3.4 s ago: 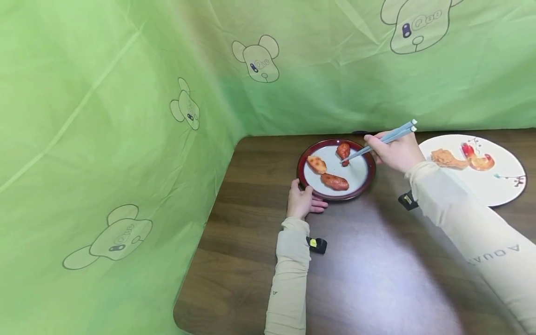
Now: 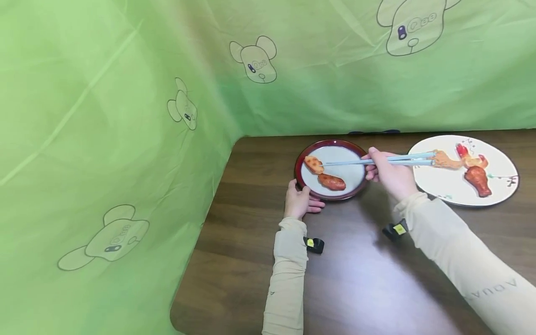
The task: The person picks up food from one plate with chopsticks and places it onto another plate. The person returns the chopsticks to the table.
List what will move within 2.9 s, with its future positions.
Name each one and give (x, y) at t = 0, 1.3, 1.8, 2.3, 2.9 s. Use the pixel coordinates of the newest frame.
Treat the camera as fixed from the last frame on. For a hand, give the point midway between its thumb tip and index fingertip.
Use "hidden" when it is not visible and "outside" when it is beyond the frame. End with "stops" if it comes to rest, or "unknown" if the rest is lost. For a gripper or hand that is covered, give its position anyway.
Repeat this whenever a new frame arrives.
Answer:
light blue chopsticks: (381, 161) (343, 164) (354, 161) (368, 159) (448, 161)
light orange grilled chicken wing: (314, 165) (307, 166) (309, 167) (317, 162) (373, 155)
right hand: (375, 153) (339, 159) (352, 153) (367, 151) (436, 150)

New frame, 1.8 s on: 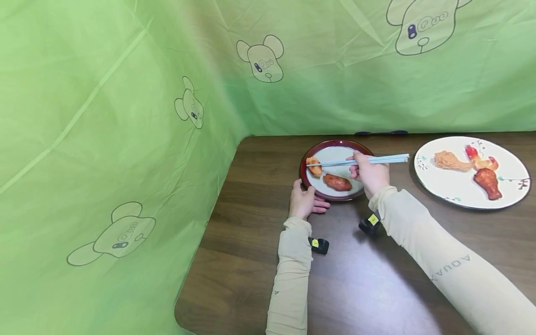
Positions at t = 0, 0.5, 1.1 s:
light blue chopsticks: (360, 162) (375, 160) (458, 162)
light orange grilled chicken wing: (314, 167) (323, 162) (380, 155)
right hand: (358, 154) (374, 152) (446, 151)

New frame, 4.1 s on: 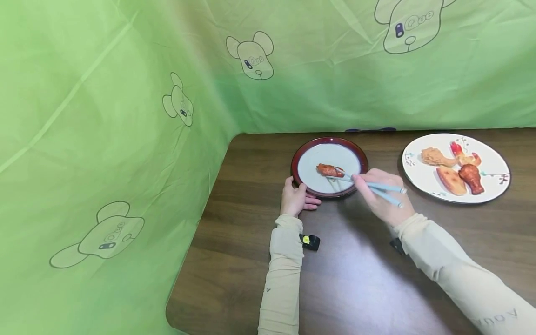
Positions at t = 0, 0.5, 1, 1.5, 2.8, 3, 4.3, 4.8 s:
light blue chopsticks: (365, 184) (394, 155) (361, 177) (369, 156) (346, 152) (350, 152) (347, 159) (346, 161)
reddish brown chicken wing: (330, 171) (325, 172) (325, 173) (326, 161) (308, 159) (308, 162) (302, 172) (302, 172)
right hand: (360, 180) (387, 147) (355, 175) (366, 150) (341, 146) (344, 146) (343, 153) (339, 156)

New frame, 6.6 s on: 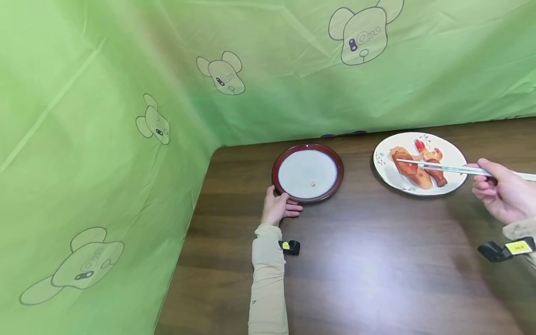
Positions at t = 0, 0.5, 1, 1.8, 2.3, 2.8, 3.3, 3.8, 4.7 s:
light blue chopsticks: (471, 170) (467, 174) (474, 166) (468, 158) (463, 156) (406, 182) (377, 224) (372, 253) hidden
reddish brown chicken wing: (405, 164) (395, 171) stops
right hand: (484, 164) (470, 168) (476, 157) (458, 153) (455, 151) (396, 179) (369, 222) (376, 251) unknown

